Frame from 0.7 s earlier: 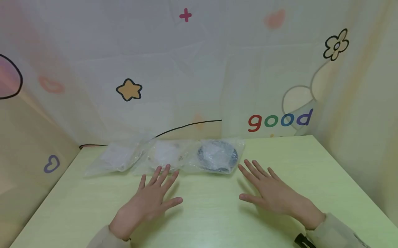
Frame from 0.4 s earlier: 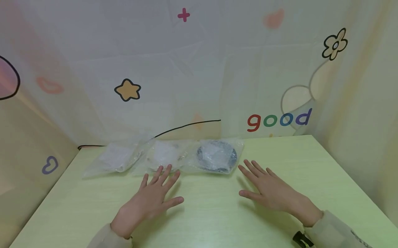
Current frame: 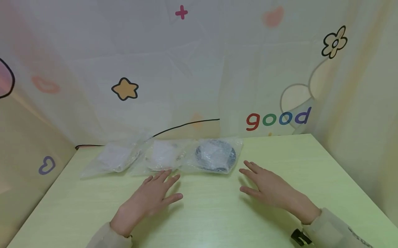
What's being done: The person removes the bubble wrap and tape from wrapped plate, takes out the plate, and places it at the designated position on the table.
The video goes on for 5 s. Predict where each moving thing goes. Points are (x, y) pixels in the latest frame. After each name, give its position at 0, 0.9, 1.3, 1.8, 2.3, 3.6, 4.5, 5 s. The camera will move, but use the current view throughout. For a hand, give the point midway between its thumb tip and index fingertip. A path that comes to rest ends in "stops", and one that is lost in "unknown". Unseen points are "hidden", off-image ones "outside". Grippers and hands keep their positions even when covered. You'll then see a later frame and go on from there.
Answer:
blue and white patterned plate: (215, 155) (215, 155) (215, 155) (215, 155) (214, 155) (215, 162) (213, 169) (211, 175)
clear bubble wrap sheet: (213, 156) (213, 156) (213, 156) (213, 156) (213, 155) (213, 163) (210, 172) (210, 179)
left hand: (184, 181) (184, 183) (185, 183) (187, 184) (186, 183) (181, 182) (187, 173) (193, 173)
right hand: (239, 175) (230, 164) (222, 158) (217, 157) (216, 158) (220, 168) (222, 173) (223, 176)

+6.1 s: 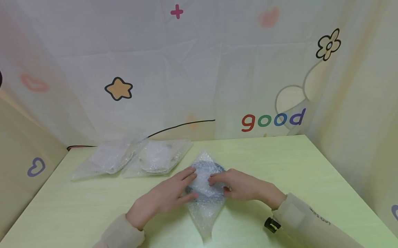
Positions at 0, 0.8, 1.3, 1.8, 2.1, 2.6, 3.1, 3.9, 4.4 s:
right hand: (218, 184) (220, 183) (221, 188) (222, 188) (222, 188) (222, 188) (223, 187) stops

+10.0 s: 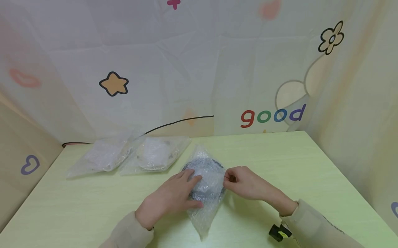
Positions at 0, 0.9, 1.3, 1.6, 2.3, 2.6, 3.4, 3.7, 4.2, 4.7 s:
left hand: (204, 185) (207, 185) (207, 187) (207, 186) (208, 185) (206, 181) (201, 175) (198, 170) (193, 164) (186, 157)
right hand: (226, 180) (226, 182) (226, 184) (227, 184) (226, 182) (222, 177) (221, 176) (221, 175) (219, 182) (218, 181)

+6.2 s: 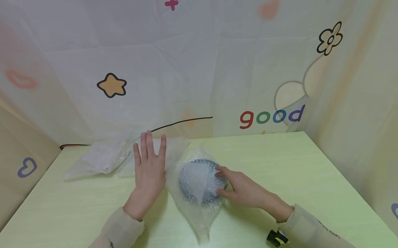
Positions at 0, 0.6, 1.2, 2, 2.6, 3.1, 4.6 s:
clear bubble wrap sheet: (198, 187) (198, 187) (197, 190) (193, 192) (191, 193) (189, 193) (184, 193)
left hand: (166, 150) (176, 162) (183, 169) (181, 180) (178, 185) (172, 186) (173, 189)
right hand: (217, 176) (216, 183) (216, 186) (216, 187) unknown

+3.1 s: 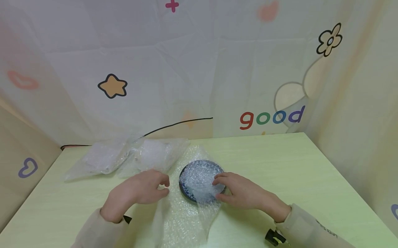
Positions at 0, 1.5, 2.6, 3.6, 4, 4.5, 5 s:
right hand: (215, 188) (217, 186) (214, 174) (220, 160) (223, 153) (229, 159) (231, 160)

